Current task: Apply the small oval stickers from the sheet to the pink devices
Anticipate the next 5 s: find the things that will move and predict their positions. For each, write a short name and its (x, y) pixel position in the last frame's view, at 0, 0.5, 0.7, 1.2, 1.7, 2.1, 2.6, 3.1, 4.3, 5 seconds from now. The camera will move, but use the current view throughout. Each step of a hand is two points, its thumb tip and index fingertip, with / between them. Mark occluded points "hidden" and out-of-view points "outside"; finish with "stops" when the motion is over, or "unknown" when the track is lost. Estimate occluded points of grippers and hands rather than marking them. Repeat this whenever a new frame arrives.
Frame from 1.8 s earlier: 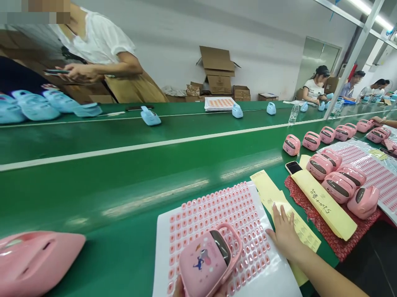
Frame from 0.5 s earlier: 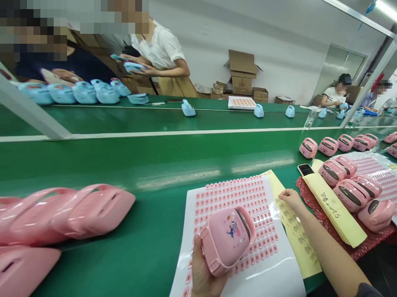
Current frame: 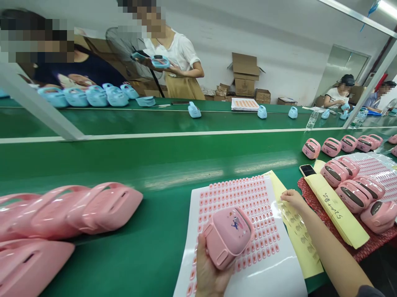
pink device with handle: (228, 237) (238, 234) (237, 234) (234, 234) (226, 244) (220, 234) (220, 238) (222, 238) (222, 241) (223, 251)
small silvery sticker: hidden (246, 229) (244, 230) (236, 235) hidden hidden hidden hidden hidden hidden
left hand: (206, 233)/(211, 217) (224, 223)/(221, 215) (225, 224)/(219, 216) (221, 224)/(220, 218) (211, 240)/(212, 224) (201, 239)/(207, 220) (199, 248)/(215, 219) (200, 250)/(217, 225) (201, 253)/(225, 228) (195, 263)/(204, 237)
right hand: (279, 191)/(279, 191) (243, 226)/(248, 227) (241, 228)/(245, 228) (252, 215)/(250, 219) (259, 171)/(259, 166) (245, 205)/(252, 187) (237, 221)/(250, 201) (242, 222)/(251, 203) (245, 233)/(246, 209) (243, 224)/(242, 188)

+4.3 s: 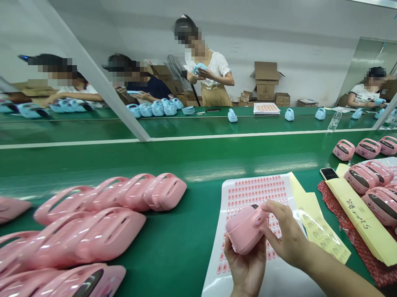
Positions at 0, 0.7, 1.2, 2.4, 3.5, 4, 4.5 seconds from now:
pink device with handle: (246, 229) (247, 237) (247, 239) (261, 246) (263, 247) (264, 251) (262, 251)
left hand: (229, 235)/(248, 217) (225, 243)/(232, 223) (237, 259)/(225, 219) (258, 265)/(250, 222) (264, 271)/(249, 218) stops
right hand: (266, 224)/(267, 202) (263, 217)/(263, 185) (277, 177)/(273, 165) (262, 235)/(250, 209) (270, 229)/(258, 195) (267, 237)/(251, 203) (268, 241)/(255, 215)

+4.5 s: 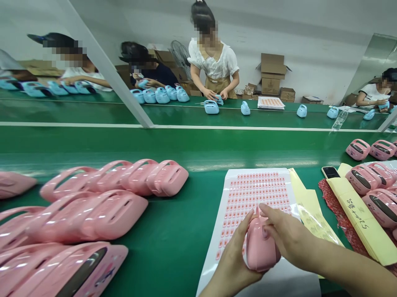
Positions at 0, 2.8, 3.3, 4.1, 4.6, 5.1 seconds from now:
pink device with handle: (262, 243) (311, 150) stops
pink device with handle: (93, 269) (210, 264) (249, 237) (248, 228) (251, 227) (252, 223)
left hand: (261, 262)/(250, 213) (195, 262)/(184, 230) (240, 249)/(233, 209) (232, 214)/(237, 203) (241, 213)/(239, 202) (243, 209)/(242, 199)
right hand: (268, 233)/(258, 207) (223, 243)/(217, 201) (276, 203)/(279, 197) (302, 199)/(304, 203) (303, 199)/(303, 203) (301, 194)/(303, 202)

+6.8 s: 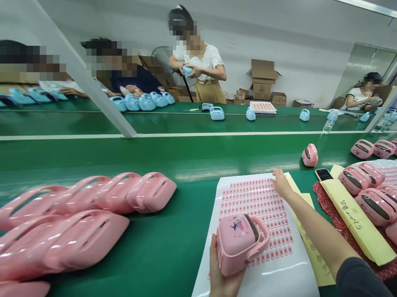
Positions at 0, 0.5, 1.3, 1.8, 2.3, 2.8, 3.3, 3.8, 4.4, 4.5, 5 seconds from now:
pink device with handle: (240, 243) (231, 235) (233, 230) (231, 231) (230, 231) (230, 231) (229, 230) (226, 234) (228, 241) (232, 243) (245, 248)
small pink oval sticker: hidden (265, 174) (254, 197) (254, 203) (251, 200) hidden hidden hidden hidden hidden hidden
small pink oval sticker: hidden hidden hidden hidden hidden hidden hidden hidden hidden (263, 169) (241, 211)
left hand: (219, 235)/(230, 221) (211, 235)/(222, 221) (214, 232)/(227, 211) (206, 236)/(229, 210) (207, 235)/(228, 216) (209, 236)/(232, 216) (210, 237)/(232, 216) (201, 240)/(215, 222) (228, 267)/(207, 223) (238, 268)/(216, 221) (248, 279)/(238, 228)
right hand: (272, 176)/(269, 170) (263, 185)/(265, 174) (248, 218)/(254, 197) (261, 221)/(254, 204) (245, 220)/(253, 201) (251, 218)/(249, 204) (251, 225)/(245, 209) (263, 198)/(261, 179) (264, 176)/(265, 169) (261, 181)/(261, 170) (247, 238)/(240, 214)

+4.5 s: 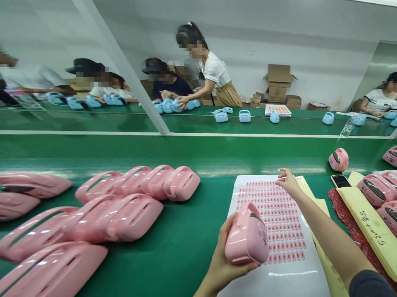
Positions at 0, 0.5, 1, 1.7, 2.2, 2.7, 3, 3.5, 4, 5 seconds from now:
pink device with handle: (247, 236) (259, 242) (261, 243) (263, 245) (265, 252) (257, 226) (270, 215) (272, 203) (282, 154) (296, 154)
small pink oval sticker: (277, 170) (257, 207) (258, 206) (262, 210) hidden hidden hidden hidden hidden hidden
left hand: (253, 261)/(234, 214) (261, 274)/(254, 223) (260, 273)/(256, 222) (265, 272)/(259, 225) (266, 292)/(256, 234) (233, 228)/(246, 207) (269, 237)/(262, 203) (277, 225)/(266, 191) (272, 214)/(271, 200) (223, 197)/(216, 187)
right hand: (274, 181)/(275, 170) (261, 234)/(256, 210) (265, 230)/(258, 207) (269, 228)/(257, 210) (263, 222)/(257, 201) (272, 218)/(269, 196) (277, 210)/(278, 187) (275, 208)/(275, 183) (284, 152)/(289, 139) (285, 192)/(284, 179)

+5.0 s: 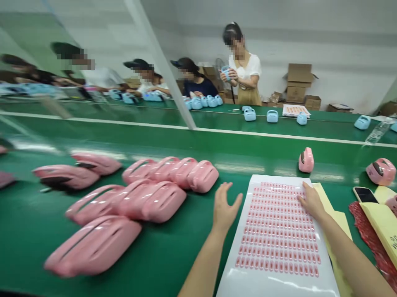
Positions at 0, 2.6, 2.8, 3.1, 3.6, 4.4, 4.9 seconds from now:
pink device with handle: (203, 177) hidden (265, 236) (267, 234) (283, 231) (282, 230) (267, 233)
right hand: (299, 197)/(299, 183) (332, 228)/(332, 231) (331, 229)/(332, 232) (332, 229)/(335, 234) (292, 227)/(295, 230) (288, 225)/(290, 228) (304, 187)/(299, 178)

